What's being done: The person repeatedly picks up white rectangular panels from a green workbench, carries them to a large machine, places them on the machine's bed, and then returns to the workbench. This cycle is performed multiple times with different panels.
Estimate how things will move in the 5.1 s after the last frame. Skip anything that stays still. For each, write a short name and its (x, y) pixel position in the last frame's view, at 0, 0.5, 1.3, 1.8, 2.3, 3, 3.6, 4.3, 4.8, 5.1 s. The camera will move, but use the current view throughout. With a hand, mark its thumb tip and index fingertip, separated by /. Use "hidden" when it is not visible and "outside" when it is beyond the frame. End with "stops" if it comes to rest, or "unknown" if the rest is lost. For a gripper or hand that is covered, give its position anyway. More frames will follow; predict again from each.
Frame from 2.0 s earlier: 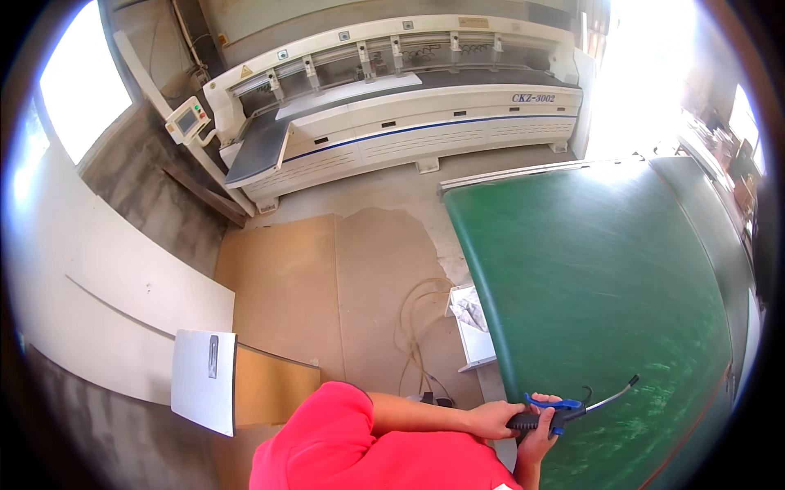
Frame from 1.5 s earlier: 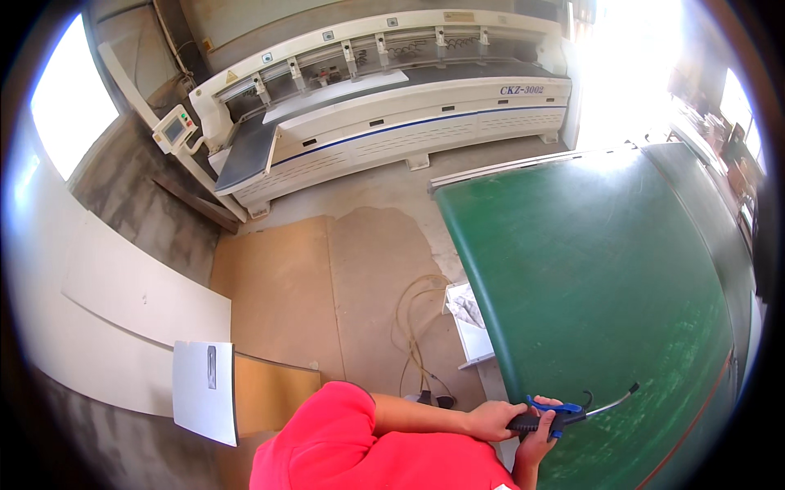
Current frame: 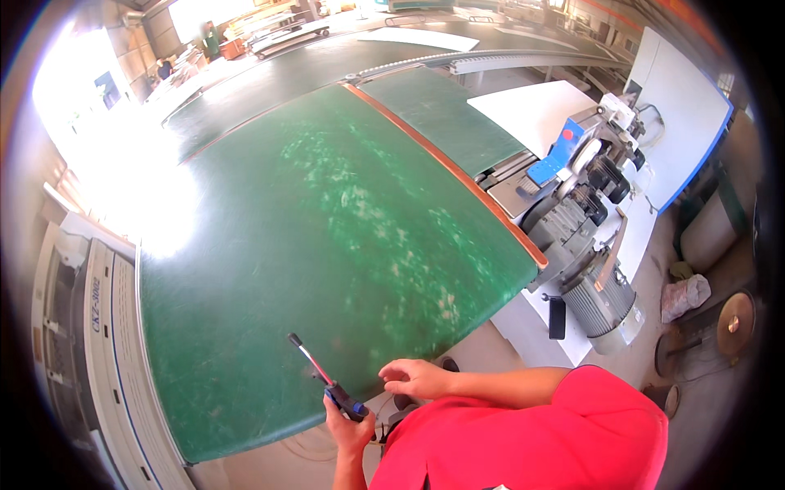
blue and black air blow gun: (343, 401) (398, 341) (498, 361) (485, 313) (459, 447) (411, 408) (494, 273) (441, 195) (406, 323) (372, 457)
wide white rectangular panel: (534, 113) (534, 113) (515, 160) (474, 170) (483, 192) (447, 206) (434, 184) (380, 203) (335, 234) (303, 247)
left hand: (364, 409)/(340, 391) (415, 348)/(391, 333) (509, 354)/(482, 363) (498, 325)/(470, 319) (473, 442)/(444, 453) (438, 422)/(424, 410) (470, 282)/(467, 278) (431, 201)/(431, 204) (424, 334)/(409, 322) (402, 462)/(380, 450)
right hand: (387, 387)/(382, 374) (451, 198)/(447, 193) (449, 155)/(448, 153) (432, 159)/(427, 148) (468, 230)/(464, 214) (436, 265)/(431, 250) (490, 169)/(489, 161) (432, 123)/(429, 115) (406, 130)/(408, 124) (428, 166)/(431, 159)

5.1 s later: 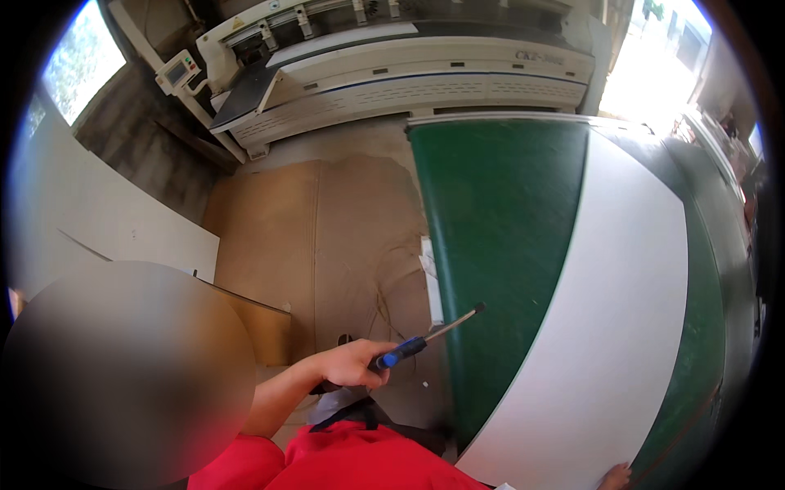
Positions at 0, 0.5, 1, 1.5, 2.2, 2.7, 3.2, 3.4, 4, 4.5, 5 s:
blue and black air blow gun: (399, 353) (263, 163) (304, 74) (405, 31) (417, 28) (409, 39) (397, 38) (368, 43) (318, 61) (353, 50) (377, 43)
wide white rectangular panel: (607, 318) (559, 223) (510, 86) outside stops
long narrow white panel: (340, 40) (340, 40) (340, 40) (340, 40) (340, 40) (354, 29) (333, 48) (324, 56) (302, 49) (299, 41) (297, 35)
left hand: (379, 383)/(403, 363) (266, 177)/(269, 175) (316, 70)/(316, 77) (357, 61)/(357, 69) (390, 55)/(389, 60) (397, 49)/(403, 53) (373, 95)/(372, 99) (367, 110)/(367, 113) (328, 132)/(340, 149) (202, 124)/(202, 139) (243, 81)/(239, 86)
right hand: (624, 462)/(627, 465) (531, 303)/(550, 291) (310, 83)/(315, 72) (397, 38)/(399, 39) (417, 30)/(419, 32) (412, 40)/(413, 42) (400, 39)/(407, 42) (373, 47)/(381, 48) (315, 65)/(319, 69) (341, 55)/(343, 59) (370, 50)/(372, 51)

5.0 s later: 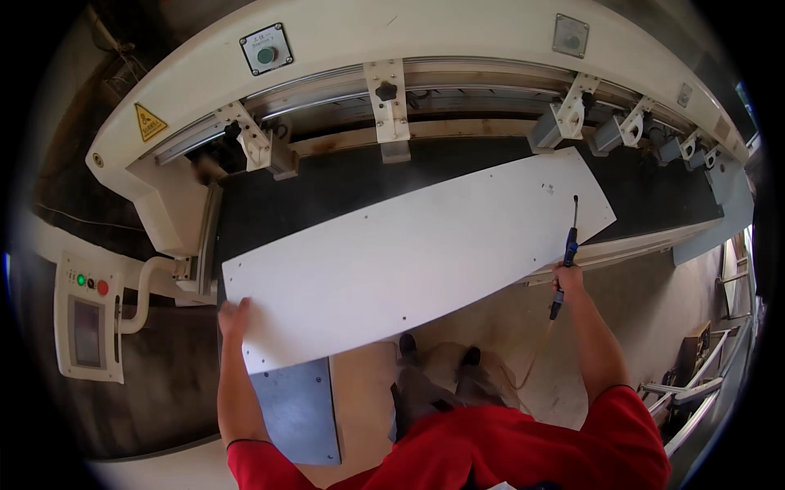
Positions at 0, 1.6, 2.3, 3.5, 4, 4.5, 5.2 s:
blue and black air blow gun: (570, 247) (615, 168) (575, 326) outside outside outside outside
long narrow white panel: (411, 257) (477, 168) (542, 185) (607, 391) stops
left hand: (248, 301)/(240, 304) (465, 230)/(458, 209) (454, 224)/(452, 201) outside outside outside outside
right hand: (555, 265)/(557, 268) (614, 183)/(605, 192) (578, 338)/(566, 345) outside outside outside unknown

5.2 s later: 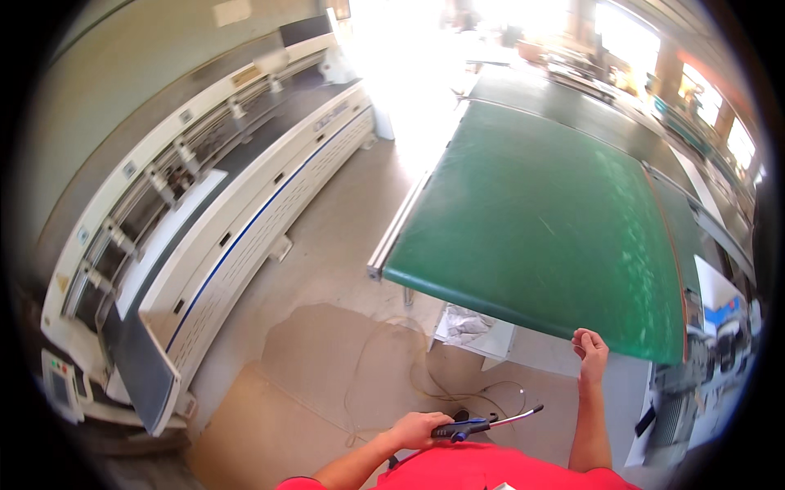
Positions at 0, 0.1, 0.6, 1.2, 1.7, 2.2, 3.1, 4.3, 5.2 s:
blue and black air blow gun: (464, 429) (466, 424) (532, 440) (597, 375) (574, 309) (612, 237) (543, 311) (265, 391) (150, 372)
white L-shaped notched panel: (714, 284) (714, 284) (714, 284) (714, 284) (687, 271) (682, 257) (651, 268) (357, 289) (153, 297)
left hand: (439, 434)/(452, 421) (444, 432)/(460, 419) (509, 439)/(531, 427) (586, 383)/(595, 367) (576, 328)/(568, 313) (613, 254)/(608, 243) (555, 331)/(537, 325) (287, 390)/(276, 390) (162, 374)/(166, 370)
right hand: (584, 333)/(577, 332) (600, 348)/(594, 348) (629, 348)/(625, 350) (653, 333)/(651, 332) (664, 306)/(672, 300) (671, 293)/(678, 288) (646, 330)/(650, 319) (552, 235)/(534, 234) unknown

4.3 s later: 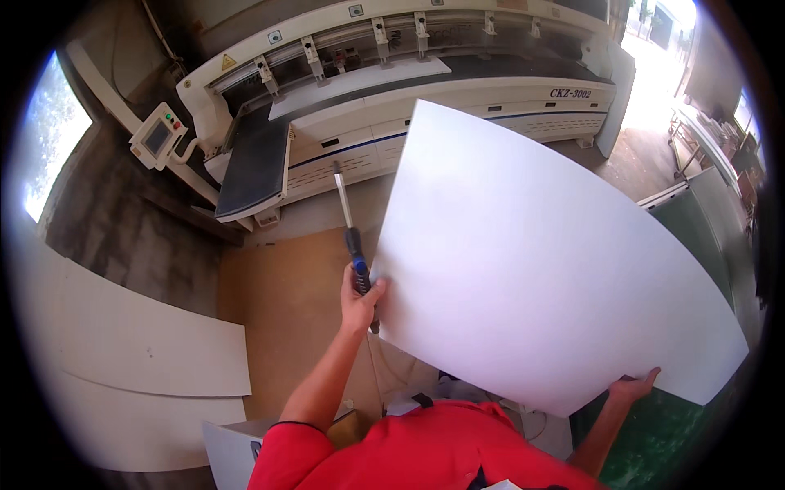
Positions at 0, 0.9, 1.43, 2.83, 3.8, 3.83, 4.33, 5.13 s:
blue and black air blow gun: (358, 263) (265, 172) (313, 139) (335, 178) (263, 375) (258, 381) (231, 390) (227, 384)
white L-shaped notched panel: (540, 263) (359, 139) (434, 99) (373, 75) (166, 249) (155, 256) (126, 348) (117, 346)
left hand: (377, 279)/(368, 271) (275, 180)/(281, 179) (321, 151)/(321, 146) (352, 180)/(342, 183) (277, 367)/(279, 372) (272, 376)/(274, 380) (238, 381)/(236, 389) (229, 374)/(233, 383)

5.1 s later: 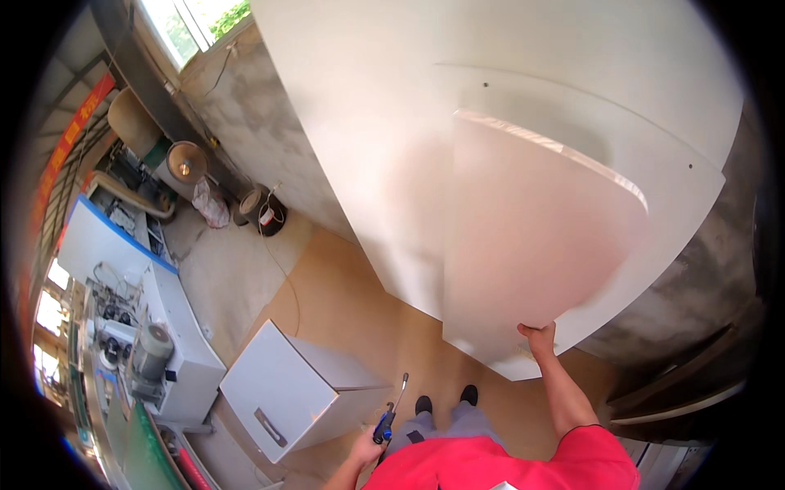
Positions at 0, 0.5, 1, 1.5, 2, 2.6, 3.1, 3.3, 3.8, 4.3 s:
blue and black air blow gun: (384, 426) (372, 431) (356, 418) (479, 422) hidden hidden hidden hidden hidden hidden
white L-shaped notched panel: (527, 245) (500, 264) (504, 284) (534, 320) (534, 320) (534, 320) (534, 320) (534, 320) (534, 320) hidden
left hand: (385, 445)/(382, 433) (374, 451)/(371, 439) (351, 434)/(352, 424) (453, 439)/(478, 414) outside unknown
right hand: (521, 326)/(526, 317) (517, 321)/(522, 310) (553, 330)/(569, 323) (453, 441)/(483, 420) unknown

